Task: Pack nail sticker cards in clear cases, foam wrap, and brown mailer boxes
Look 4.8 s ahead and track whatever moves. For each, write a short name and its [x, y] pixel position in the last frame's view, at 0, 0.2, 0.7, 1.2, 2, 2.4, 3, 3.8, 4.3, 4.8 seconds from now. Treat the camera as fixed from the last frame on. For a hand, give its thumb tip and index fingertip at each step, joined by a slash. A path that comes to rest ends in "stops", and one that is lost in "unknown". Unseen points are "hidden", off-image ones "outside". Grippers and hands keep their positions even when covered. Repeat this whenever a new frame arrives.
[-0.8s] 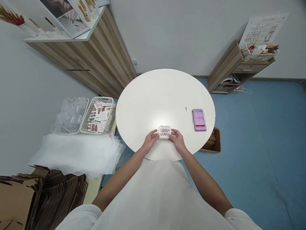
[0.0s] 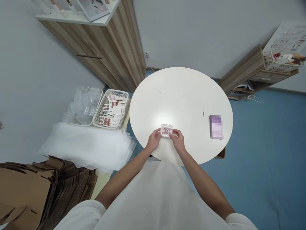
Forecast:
clear plastic case with nail sticker card: [166, 130] [157, 127] [138, 117] [137, 113] stops
white foam wrap sheet: [87, 146] [87, 146] [87, 146] [87, 146] [87, 146] [87, 146] [87, 146] [85, 146] [88, 143] [135, 130]
left hand: [161, 134]/[161, 129] [152, 132]/[151, 126] [135, 121]/[134, 116] [135, 117]/[134, 113] [130, 131]/[127, 125] [117, 152]/[113, 148] [108, 156]/[104, 150] [95, 155]/[94, 153] [102, 153]/[101, 152] [134, 141]/[130, 135]
right hand: [171, 134]/[173, 130] [160, 131]/[163, 128] [140, 122]/[144, 116] [138, 119]/[142, 112] [140, 131]/[143, 124] [127, 146]/[126, 142] [111, 140]/[113, 133] [100, 150]/[108, 135] [104, 138]/[107, 136] [160, 138]/[160, 135]

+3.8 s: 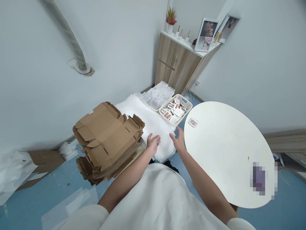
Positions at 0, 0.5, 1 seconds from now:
white foam wrap sheet: [149, 124] [154, 123] [193, 136]
left hand: [159, 136]/[152, 133] [163, 138]/[155, 136] [192, 144]/[187, 136]
right hand: [170, 135]/[176, 127] [182, 129]/[181, 128] [222, 155]/[218, 153]

